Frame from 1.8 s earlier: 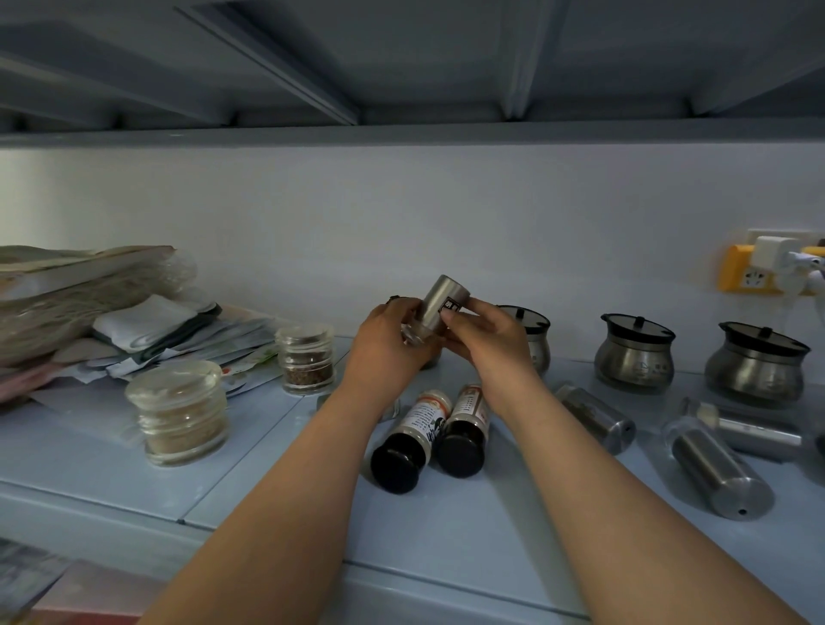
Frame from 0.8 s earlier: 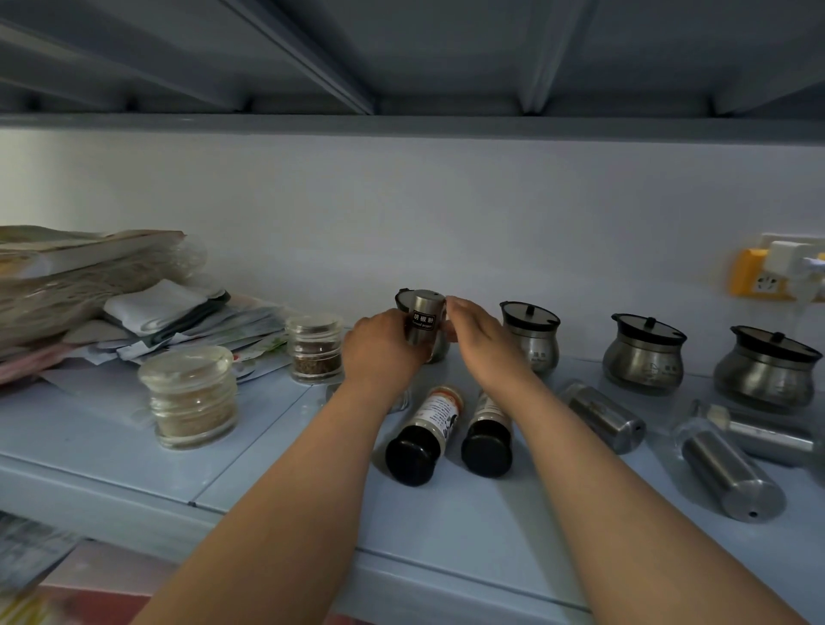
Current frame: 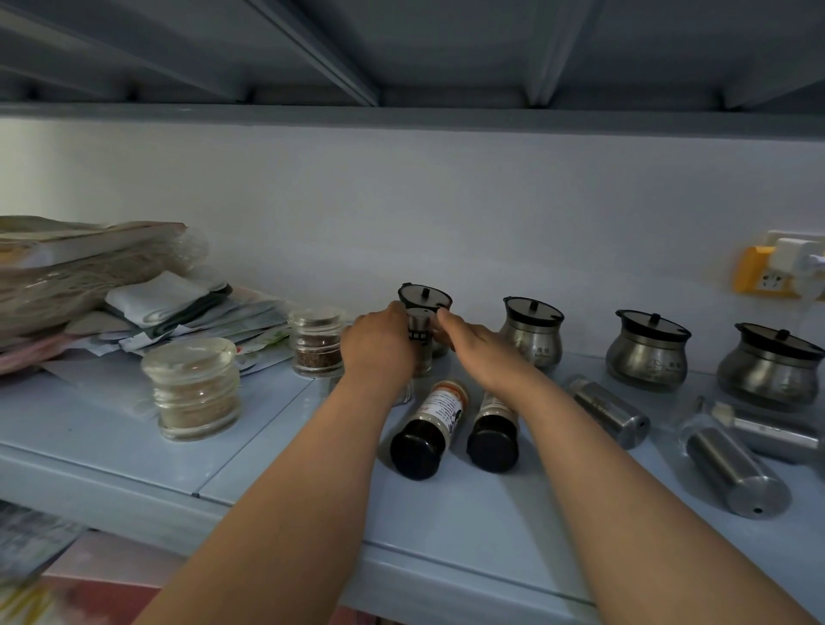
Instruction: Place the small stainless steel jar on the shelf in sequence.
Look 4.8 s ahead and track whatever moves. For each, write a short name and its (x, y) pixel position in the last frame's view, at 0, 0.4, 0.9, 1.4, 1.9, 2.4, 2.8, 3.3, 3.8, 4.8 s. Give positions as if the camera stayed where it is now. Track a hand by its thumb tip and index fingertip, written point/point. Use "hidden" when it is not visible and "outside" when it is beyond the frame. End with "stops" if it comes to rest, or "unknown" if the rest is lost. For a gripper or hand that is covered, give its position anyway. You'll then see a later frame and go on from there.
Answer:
small steel shaker jar with white label: (402, 394) (402, 394) (402, 394) (402, 394) (402, 394) (402, 394) (392, 391) (404, 347) (436, 314) (504, 305)
left hand: (407, 333)/(401, 312) (404, 327)/(410, 302) (403, 326)/(406, 306) (404, 327)/(405, 306) (399, 295)/(399, 292) (416, 368)/(434, 347) (406, 396)/(431, 360) (414, 372)/(408, 329) (436, 337)/(435, 293) (493, 326)/(484, 292)
right hand: (440, 304)/(432, 313) (437, 302)/(430, 313) (437, 301)/(428, 311) (441, 297)/(427, 308) (450, 291)/(441, 321) (460, 292)/(452, 319) (459, 293)/(453, 319) (450, 309)/(438, 319) (417, 316)/(416, 283) (508, 301)/(518, 273)

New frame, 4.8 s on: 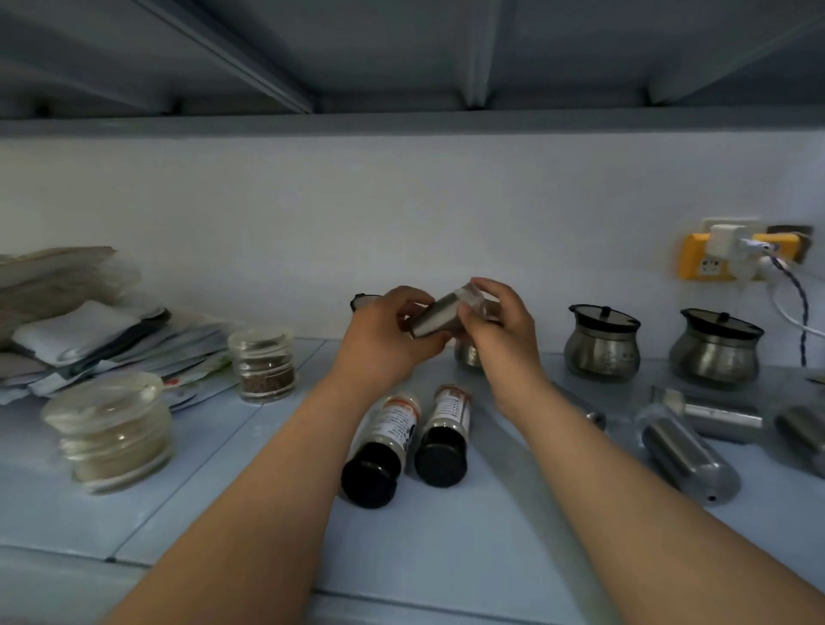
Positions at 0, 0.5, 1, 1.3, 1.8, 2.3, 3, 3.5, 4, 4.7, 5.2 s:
small steel shaker jar with white label: (446, 312) (456, 305) (441, 300) (449, 297) (453, 305) (449, 333) (448, 351) (444, 351) stops
left hand: (444, 333)/(434, 298) (442, 330)/(433, 293) (434, 305)/(416, 291) (442, 297)/(424, 286) (422, 293)/(436, 297) (435, 307)/(454, 317) (436, 318)/(446, 334) (435, 317)/(441, 335) (426, 322)/(431, 343) stops
right hand: (458, 305)/(466, 277) (477, 285)/(475, 296) (447, 329)/(454, 281) (436, 318)/(455, 298) (447, 308)/(457, 300) (468, 310)/(452, 325) (462, 336)/(458, 324) (464, 338)/(457, 325) (455, 343)/(452, 330) (459, 341)/(452, 331) (460, 338)/(451, 331)

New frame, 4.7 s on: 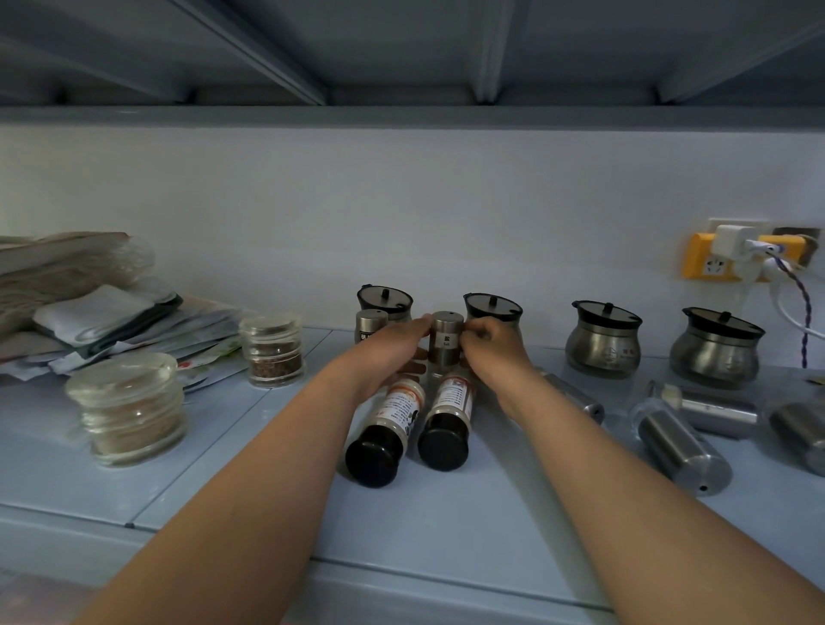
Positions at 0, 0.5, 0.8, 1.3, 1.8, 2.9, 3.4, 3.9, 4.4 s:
small steel shaker jar with red label: (580, 399) (580, 399) (580, 399) (580, 399) (580, 399) (596, 411) (598, 350) (603, 318) (589, 315)
left hand: (429, 315)/(436, 334) (428, 314)/(437, 335) (430, 314)/(437, 335) (429, 304)/(423, 309) (531, 300)/(537, 286) (558, 333)/(552, 326) (548, 342)/(553, 334) (588, 355)/(568, 320) (589, 340)/(552, 316)
right hand: (463, 333)/(457, 323) (464, 330)/(456, 323) (463, 329)/(456, 321) (471, 324)/(477, 323) (543, 318)/(534, 326) (538, 402)/(547, 357) (553, 363)/(577, 343) (571, 324)/(596, 282) (576, 308)/(586, 282)

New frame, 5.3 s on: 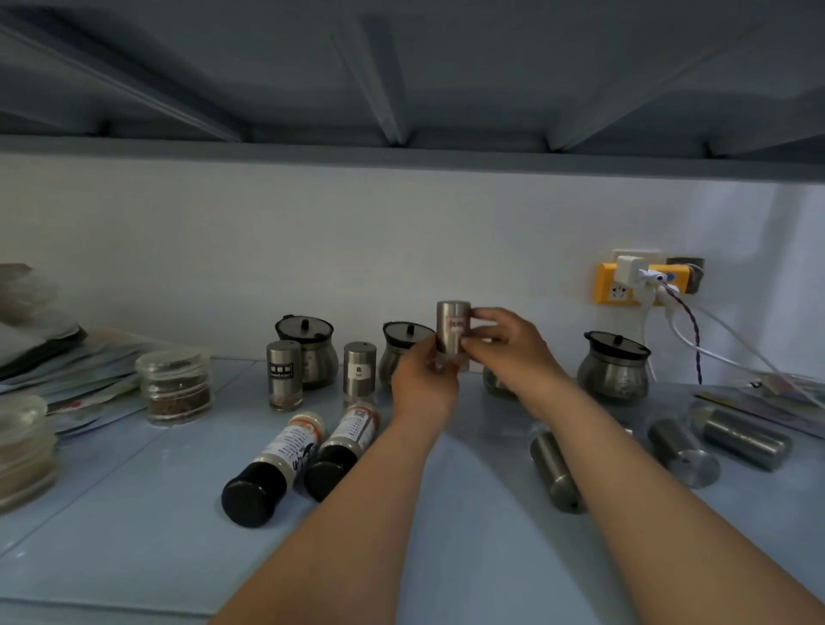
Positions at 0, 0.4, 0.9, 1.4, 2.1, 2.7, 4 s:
small steel shaker jar with red label: (452, 334) (446, 341) (440, 354) (439, 370) (437, 378) stops
left hand: (454, 355)/(459, 343) (441, 367)/(453, 352) (455, 372)/(450, 360) (446, 381)/(440, 374) (441, 391)/(436, 386) (445, 395)/(432, 382) (446, 393)/(421, 370)
right hand: (463, 340)/(462, 313) (463, 355)/(457, 313) (461, 369)/(455, 330) (454, 379)/(448, 345) (449, 383)/(447, 355) (453, 390)/(444, 366) (452, 388)/(453, 360)

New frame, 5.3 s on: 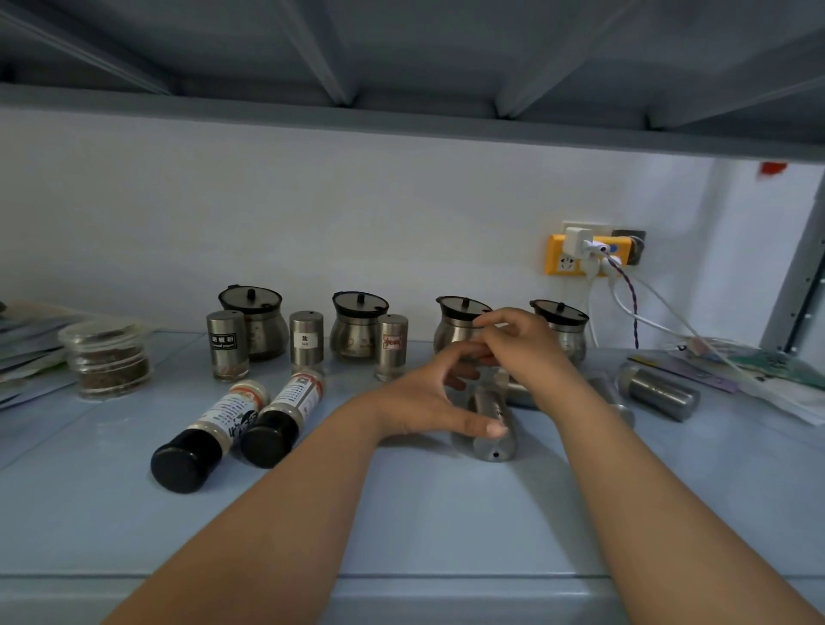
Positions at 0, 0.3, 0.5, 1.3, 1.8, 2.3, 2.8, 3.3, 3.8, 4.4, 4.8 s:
small steel shaker jar with dark lettering: (490, 420) (492, 420) (492, 419) (458, 337) (466, 316) (476, 315) (464, 318) (458, 317) (461, 322) (455, 333) (461, 348)
left hand: (499, 428)/(492, 346) (495, 453)/(499, 356) (495, 445)/(499, 361) (454, 327)/(440, 334) (428, 298)/(438, 323) (455, 335)/(467, 320) (455, 335)/(465, 326) (453, 337)/(460, 326) (450, 337)/(452, 320) (452, 345)/(475, 330) (460, 350)/(477, 326)
right hand: (486, 331)/(467, 325) (490, 328)/(473, 323) (489, 327)/(472, 322) (473, 363)/(448, 320) (457, 332)/(457, 310) (457, 317)/(476, 310) (479, 309)/(469, 317) (458, 324)/(468, 308) (457, 330)/(472, 298) (456, 341)/(458, 320) (458, 349)/(465, 314)

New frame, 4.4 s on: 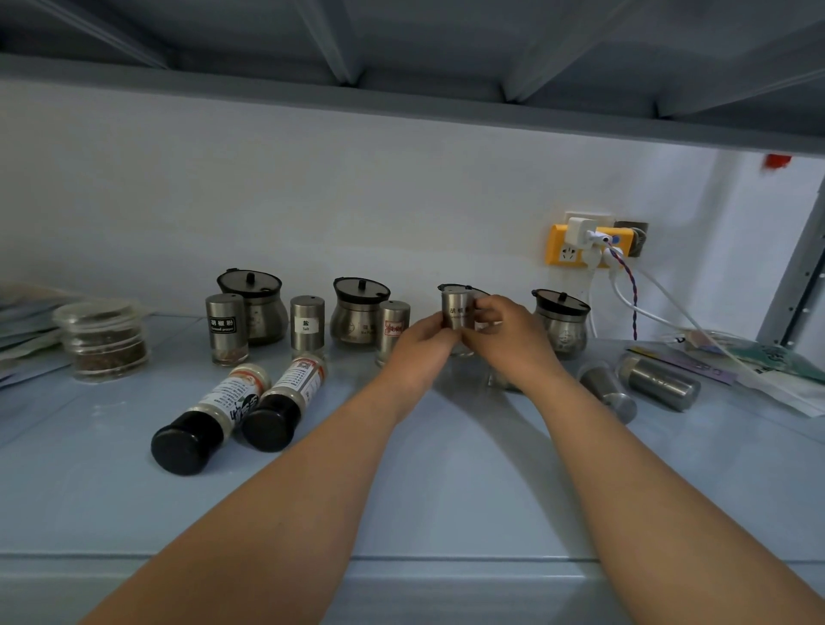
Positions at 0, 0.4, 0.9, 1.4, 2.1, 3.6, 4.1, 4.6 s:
small steel shaker jar with dark lettering: (458, 320) (464, 335) stops
left hand: (456, 332)/(478, 317) (463, 337)/(480, 313) (458, 344)/(473, 346) (463, 348)/(473, 340) (466, 345)/(471, 333) (461, 346)/(464, 337) (465, 348)/(473, 343) (458, 338)/(466, 324)
right hand: (459, 328)/(461, 307) (461, 336)/(468, 301) (464, 337)/(473, 313) (474, 339)/(474, 313) (471, 342)/(474, 310) (463, 342)/(472, 304) (464, 342)/(472, 303) (472, 333)/(487, 287)

